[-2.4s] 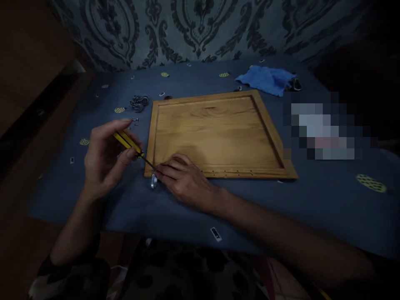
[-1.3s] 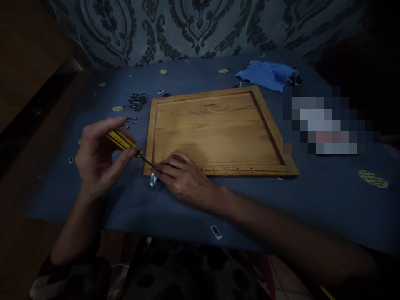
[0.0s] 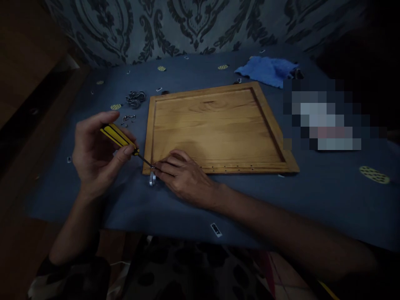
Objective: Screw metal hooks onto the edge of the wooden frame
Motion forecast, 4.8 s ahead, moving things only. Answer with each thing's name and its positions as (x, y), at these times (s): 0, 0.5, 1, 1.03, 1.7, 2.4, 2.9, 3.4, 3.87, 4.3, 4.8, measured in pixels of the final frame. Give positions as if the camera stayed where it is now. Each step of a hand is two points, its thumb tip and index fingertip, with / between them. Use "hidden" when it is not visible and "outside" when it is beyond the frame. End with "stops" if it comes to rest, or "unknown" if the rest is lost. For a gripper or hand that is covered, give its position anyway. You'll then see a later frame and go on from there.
left hand: (140, 151)/(113, 116) (139, 152)/(113, 117) (138, 151)/(115, 118) (138, 151)/(115, 117) (143, 157)/(114, 120) (145, 164)/(114, 121) (146, 166)/(113, 121) (138, 156)/(108, 118) (139, 153)/(110, 119) (143, 156)/(118, 121) (146, 162)/(116, 121)

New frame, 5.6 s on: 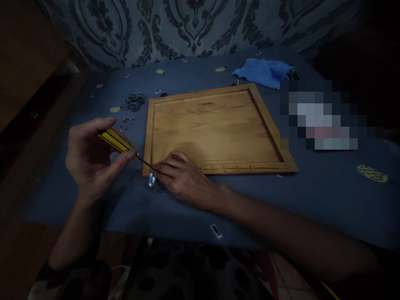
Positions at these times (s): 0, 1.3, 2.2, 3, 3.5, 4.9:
left hand: (144, 162)/(108, 120) (143, 158)/(106, 123) (144, 160)/(111, 125) (142, 161)/(113, 127) (144, 166)/(119, 131) (138, 157)/(119, 125)

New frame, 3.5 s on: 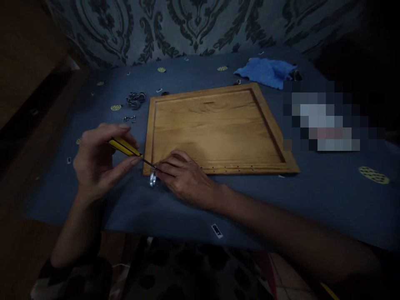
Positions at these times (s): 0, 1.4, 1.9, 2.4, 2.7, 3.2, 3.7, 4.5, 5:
yellow and black screwdriver: (131, 151) (128, 149) (128, 149) (127, 148) (128, 147) (128, 148) (130, 150) (119, 148) (126, 148)
left hand: (145, 165)/(121, 129) (140, 155)/(121, 123) (137, 156)/(125, 122) (136, 155)/(120, 123) (137, 155)/(122, 124) (138, 156)/(121, 124) (138, 159)/(121, 128) (137, 161)/(107, 119) (137, 154)/(116, 121)

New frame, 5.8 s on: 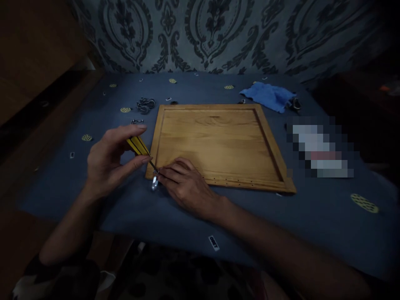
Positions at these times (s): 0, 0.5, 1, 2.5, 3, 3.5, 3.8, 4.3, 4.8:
yellow and black screwdriver: (142, 150) (135, 147) (140, 148) (130, 144) (140, 148) stops
left hand: (151, 162)/(139, 129) (149, 161)/(127, 121) (151, 163)/(135, 123) (147, 160)/(120, 116) (150, 158)/(139, 123) (153, 164)/(139, 123) (146, 155)/(139, 123) (151, 162)/(140, 124) (151, 163)/(141, 128)

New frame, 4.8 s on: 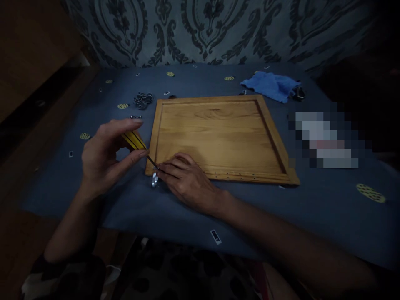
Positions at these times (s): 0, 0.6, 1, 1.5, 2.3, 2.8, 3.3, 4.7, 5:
left hand: (149, 159)/(136, 122) (148, 158)/(127, 114) (151, 161)/(132, 116) (152, 158)/(133, 115) (147, 154)/(133, 121) (151, 162)/(138, 120) (149, 157)/(135, 122) (150, 158)/(133, 117) (148, 158)/(136, 121)

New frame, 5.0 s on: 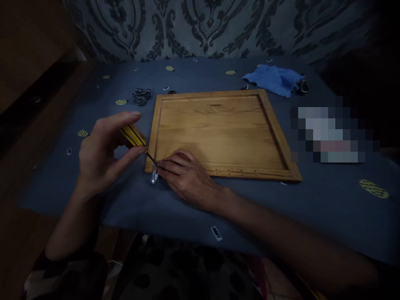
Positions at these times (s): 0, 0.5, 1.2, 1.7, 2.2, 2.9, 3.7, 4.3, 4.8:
left hand: (147, 154)/(134, 116) (152, 157)/(138, 114) (151, 156)/(132, 111) (153, 159)/(135, 112) (149, 158)/(137, 116) (152, 160)/(136, 120) (150, 156)/(130, 114) (152, 159)/(135, 115) (150, 156)/(141, 119)

